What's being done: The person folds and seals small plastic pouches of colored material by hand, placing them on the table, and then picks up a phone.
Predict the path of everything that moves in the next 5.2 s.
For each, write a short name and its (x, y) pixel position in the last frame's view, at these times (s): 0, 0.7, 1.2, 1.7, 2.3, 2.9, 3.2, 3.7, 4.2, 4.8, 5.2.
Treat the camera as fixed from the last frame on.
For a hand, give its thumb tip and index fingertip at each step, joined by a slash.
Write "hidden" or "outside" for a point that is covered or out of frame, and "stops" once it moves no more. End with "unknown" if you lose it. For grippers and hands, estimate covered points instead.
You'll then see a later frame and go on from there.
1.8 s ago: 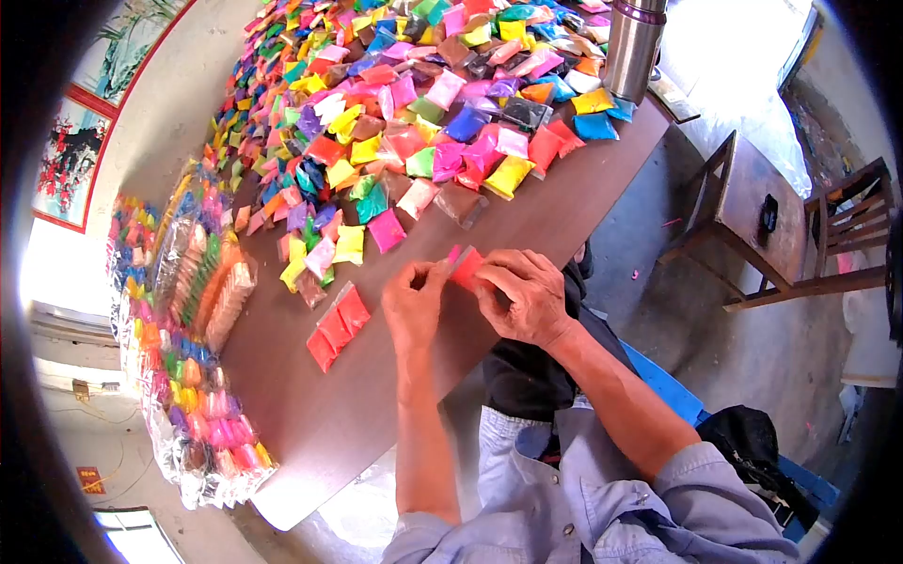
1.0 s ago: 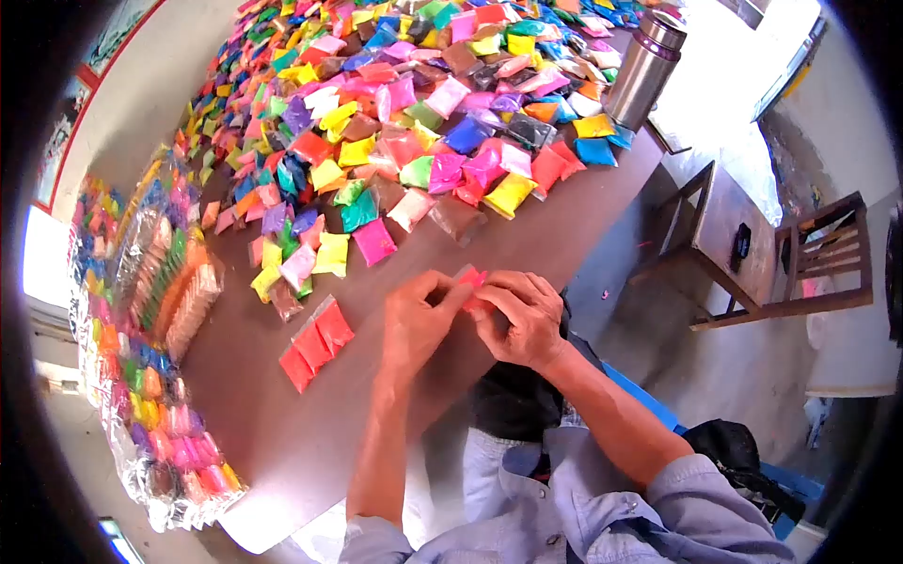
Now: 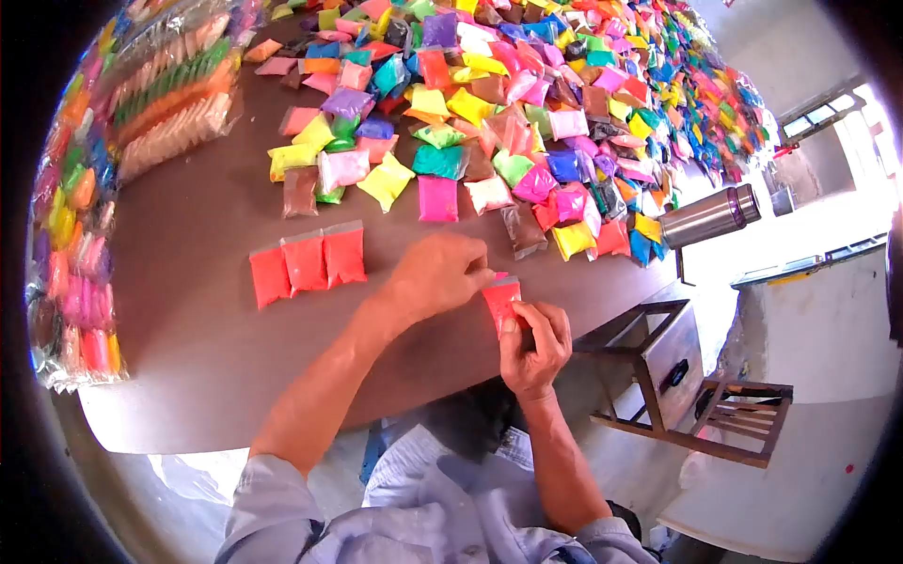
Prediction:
pink plastic sculpting tool: (497, 278) (497, 274) (495, 276) (493, 277) (496, 278) (500, 277) (506, 258) (525, 282) (507, 277) (504, 281) (508, 291)
left hand: (486, 276)/(473, 268) (488, 275)/(475, 268) (486, 278)/(473, 268) (485, 278)/(471, 267) (491, 279)/(478, 271) (494, 279)/(478, 271) (495, 263)/(480, 258) (511, 277)/(498, 274) (502, 279)/(484, 276) (497, 284)/(481, 276) (498, 291)/(481, 283)
right hand: (513, 321)/(520, 306) (507, 322)/(518, 309) (507, 319)/(518, 308) (509, 318)/(518, 307) (509, 319)/(518, 308) (512, 321)/(519, 308) (495, 335)/(512, 309) (546, 313)/(538, 306) (521, 314)/(529, 302) (520, 315)/(522, 297) (519, 315)/(522, 297)

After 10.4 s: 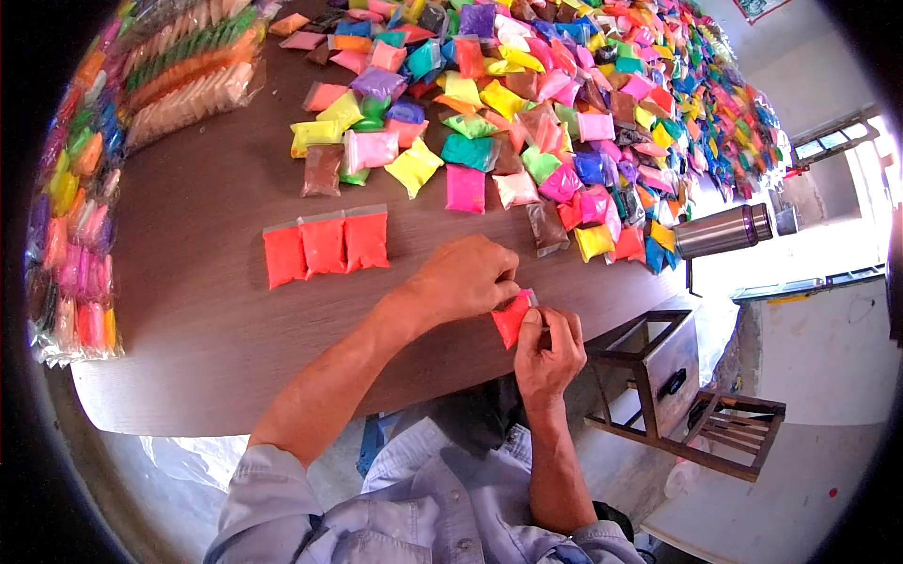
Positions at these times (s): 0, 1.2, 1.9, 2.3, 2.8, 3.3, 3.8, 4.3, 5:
small red clay pouch: (512, 319) (508, 322) (516, 297) (513, 298) (520, 290) (527, 289) (540, 287) (550, 294) (550, 305)
pink plastic sculpting tool: (523, 293) (524, 285) (526, 279) (525, 266) (526, 273) (538, 278) (518, 257) hidden hidden
left hand: (515, 293)/(500, 283) (515, 284)/(499, 273) (516, 278)/(501, 270) (516, 265)/(497, 262) (514, 272)/(499, 263) (522, 274)/(504, 268) (510, 260)/(493, 259) (503, 291)/(488, 288) (505, 284)/(484, 281)
right hand: (534, 311)/(537, 310) (527, 337)/(526, 316) (514, 313)/(536, 303) (513, 313)/(536, 306) (514, 308)/(540, 304) (514, 306)/(540, 302) (528, 309)/(558, 308) (541, 317)/(565, 314) (537, 329)/(561, 322)

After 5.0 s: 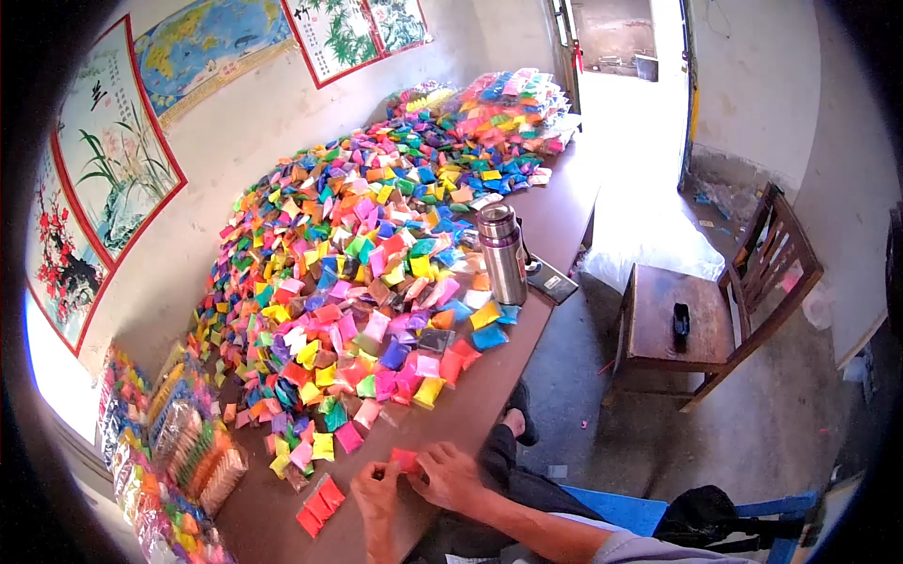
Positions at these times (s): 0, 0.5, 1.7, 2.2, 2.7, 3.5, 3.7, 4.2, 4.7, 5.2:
left hand: (394, 464)/(387, 470) (382, 478)/(378, 484) (396, 472)/(394, 480) (409, 470)/(404, 477) (395, 465)/(391, 469) (411, 466)/(403, 471) (398, 466)/(394, 471) (407, 477)/(404, 484) (408, 482)/(403, 487) (400, 485)/(397, 493)
right hand: (413, 475)/(423, 461) (416, 463)/(421, 456) (417, 456)/(427, 459) stops

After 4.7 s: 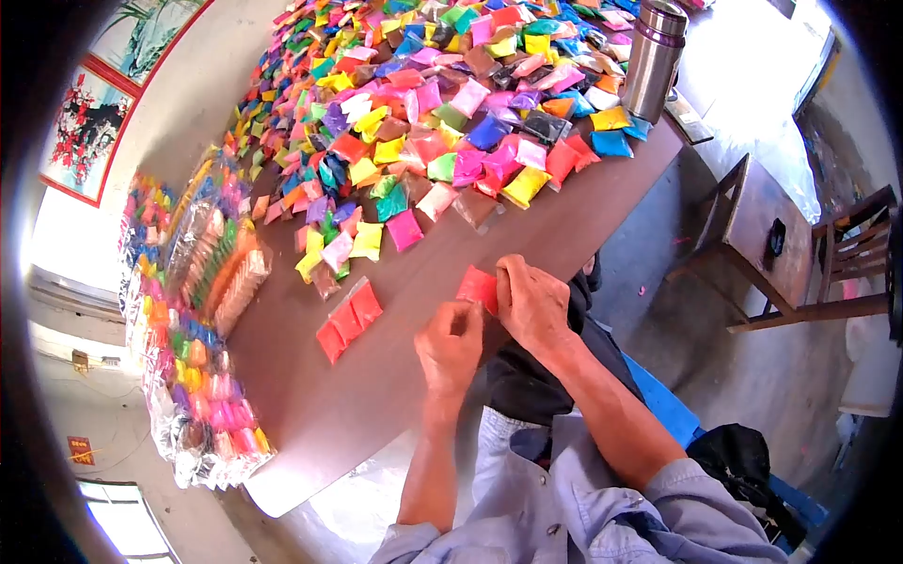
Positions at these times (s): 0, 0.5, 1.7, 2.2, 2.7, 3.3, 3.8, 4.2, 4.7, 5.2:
small red clay pouch: (478, 288) (478, 288) (478, 286) (479, 285) (479, 286) (470, 291) (440, 321) (405, 386) (420, 368) (444, 298)
pink plastic sculpting tool: hidden hidden (446, 290) (455, 285) (463, 286) (418, 341) (393, 377) stops
left hand: (475, 304)/(467, 310) (462, 307)/(455, 317) (443, 299)/(438, 312) (449, 292)/(444, 299) (460, 288)/(453, 295) (414, 349)/(408, 357) (391, 379)/(379, 373) (424, 392)/(411, 372) (419, 369)/(417, 364) (440, 294)/(449, 304)
right hand: (502, 272)/(507, 272) (504, 271)/(507, 269) (501, 272)/(505, 270) (502, 274)/(505, 270) (502, 273)/(504, 271) (494, 285)/(497, 283) (470, 309)/(461, 304) (419, 374)/(406, 365) (432, 351)/(432, 352) (463, 283)/(460, 281)

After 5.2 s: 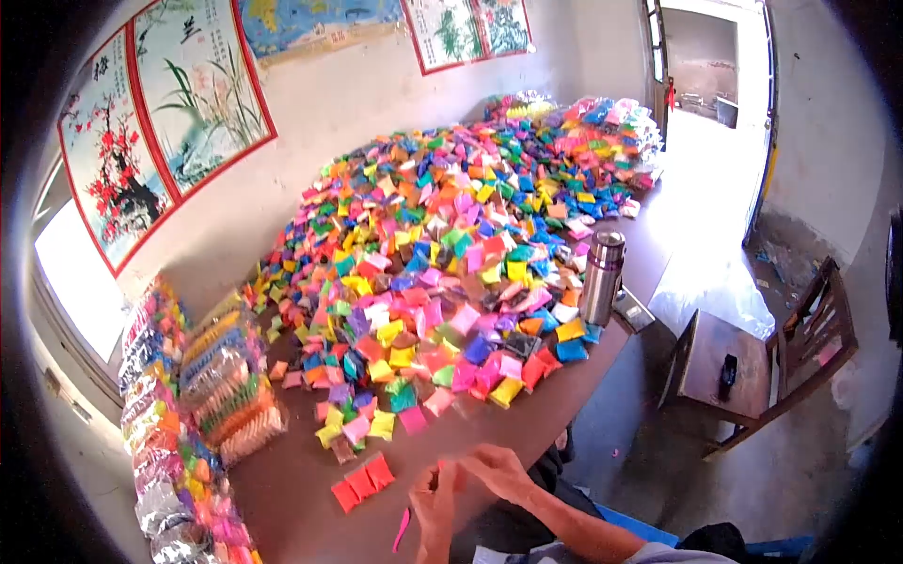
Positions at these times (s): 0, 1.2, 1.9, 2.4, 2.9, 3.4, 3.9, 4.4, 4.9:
small red clay pouch: (449, 470) (478, 416) (486, 408) (488, 413) (493, 412) (493, 420) (490, 425) (489, 418) (491, 412)
left hand: (447, 466)/(452, 473) (479, 418)/(480, 421) (483, 408)/(482, 409) (488, 412)/(483, 414) (493, 416)/(488, 417) (485, 411)/(486, 410) (479, 408)/(483, 408) (481, 408)/(478, 412) (487, 412)/(484, 414)
right hand: (463, 459)/(459, 458) (491, 419)/(487, 414) (498, 405)/(496, 404) (499, 405)/(498, 408) (503, 404)/(502, 405) (503, 408)/(501, 409) (495, 411)/(495, 409) (498, 407)/(495, 406) (502, 405)/(500, 404)

